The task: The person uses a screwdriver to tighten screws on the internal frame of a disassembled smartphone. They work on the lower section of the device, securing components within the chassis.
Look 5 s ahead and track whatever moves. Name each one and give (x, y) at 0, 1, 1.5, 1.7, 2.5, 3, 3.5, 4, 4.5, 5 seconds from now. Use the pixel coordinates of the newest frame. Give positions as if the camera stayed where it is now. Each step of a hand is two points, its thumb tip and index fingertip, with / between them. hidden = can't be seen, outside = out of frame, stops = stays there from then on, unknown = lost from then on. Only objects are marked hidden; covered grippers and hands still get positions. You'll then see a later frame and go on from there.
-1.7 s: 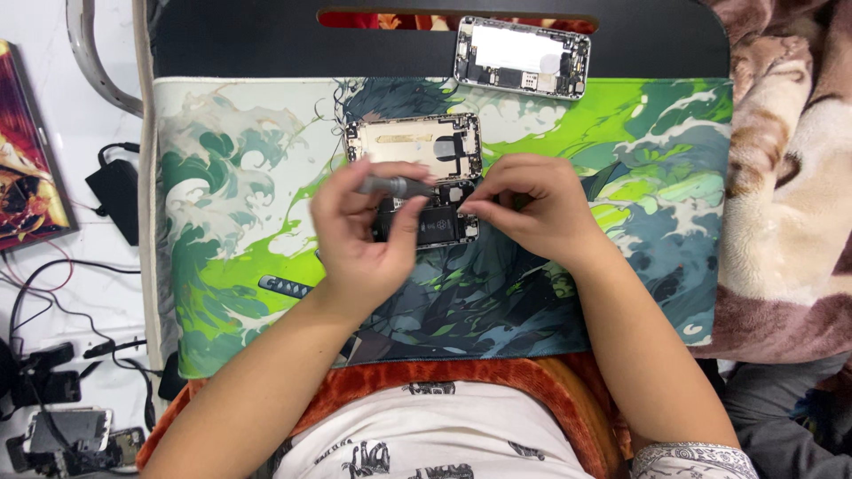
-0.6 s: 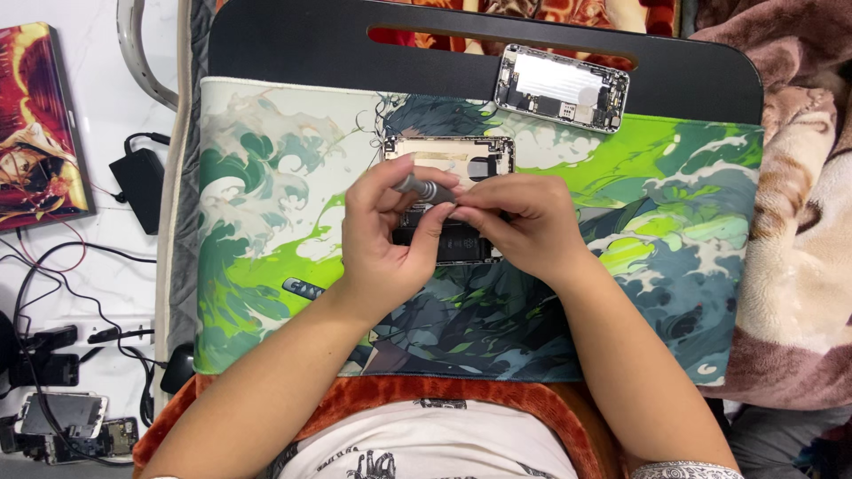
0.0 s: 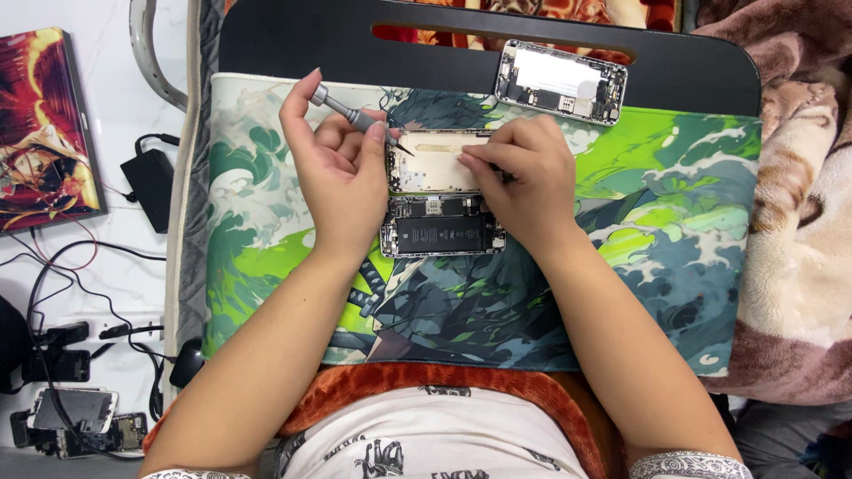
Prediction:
gray precision screwdriver: (359, 118) (343, 115) (191, 242) (194, 252) (208, 238) (290, 203) (413, 151) (423, 146) (426, 150) (440, 165)
black lap desk with green illustrated mat: (479, 184) (479, 184) (480, 178) (470, 184) (484, 188) (474, 185) (483, 203) stops
left hand: (378, 126)/(314, 75) (359, 123)/(297, 69) (225, 229)/(197, 202) (227, 233)/(195, 187) (236, 227)/(209, 185) (231, 225)/(212, 190) (419, 131)/(431, 127) (428, 119)/(426, 109) (429, 125)/(426, 116) (442, 141)/(439, 129)
right hand: (466, 157)/(472, 153) (673, 125)/(689, 102) (711, 278)/(753, 243) (709, 279)/(744, 241) (697, 298)/(758, 263) (679, 291)/(756, 251) (530, 190)/(528, 179) (483, 193)/(480, 185) (478, 199)/(478, 187) (473, 201)/(474, 191)

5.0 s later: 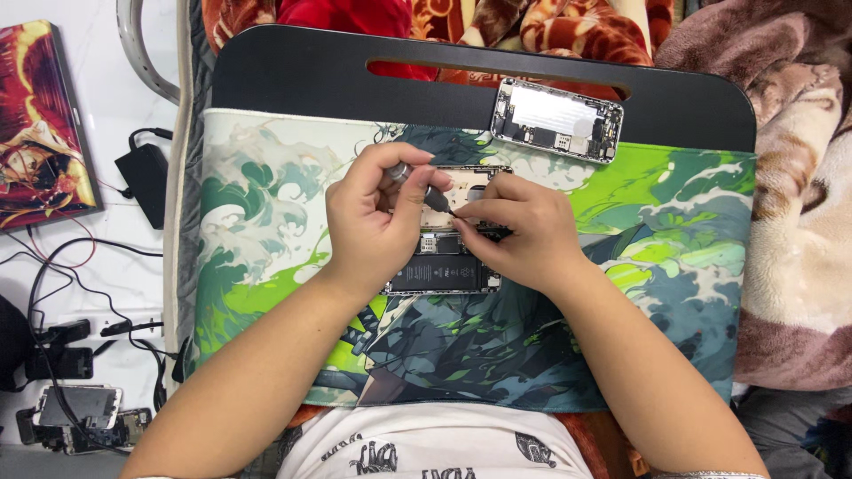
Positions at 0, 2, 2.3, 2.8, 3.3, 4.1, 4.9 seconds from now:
gray precision screwdriver: (426, 193) (504, 155) (506, 157) (494, 157) (480, 191) (467, 201) (497, 234)
right hand: (461, 224)/(461, 215) (480, 196)/(488, 194) (479, 198)/(490, 197) (478, 200)/(484, 194) (473, 213)/(474, 202) (493, 210)/(492, 191) (508, 231)/(528, 222)

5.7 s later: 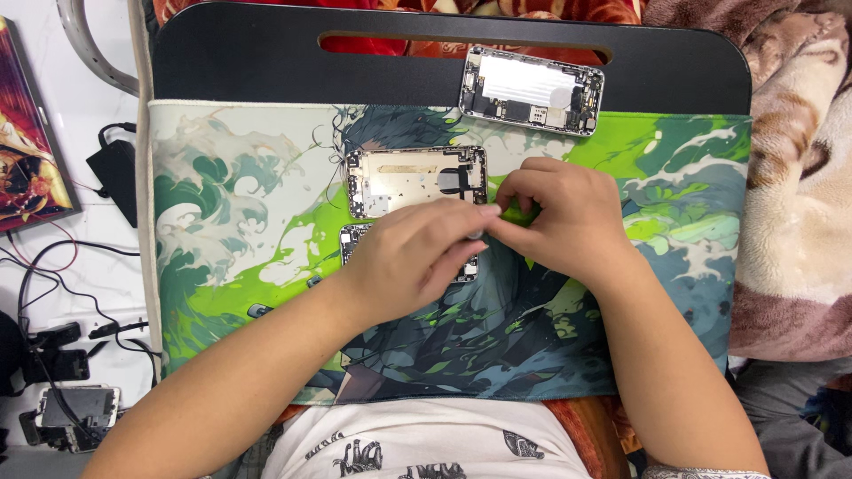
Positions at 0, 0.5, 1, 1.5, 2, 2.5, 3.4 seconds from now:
gray precision screwdriver: (474, 234) hidden hidden hidden hidden (343, 119) (398, 148)
left hand: (489, 249)/(496, 208) (484, 259)/(507, 258) (483, 261)/(510, 265) (489, 276)/(513, 287) (478, 263)/(505, 250) (376, 150)/(325, 78) (414, 172)/(386, 110)
right hand: (490, 221)/(507, 206) (489, 220)/(508, 208) (490, 223)/(507, 206) (495, 222)/(506, 205) (497, 221)/(508, 201) (483, 219)/(504, 210) (471, 201)/(478, 197)

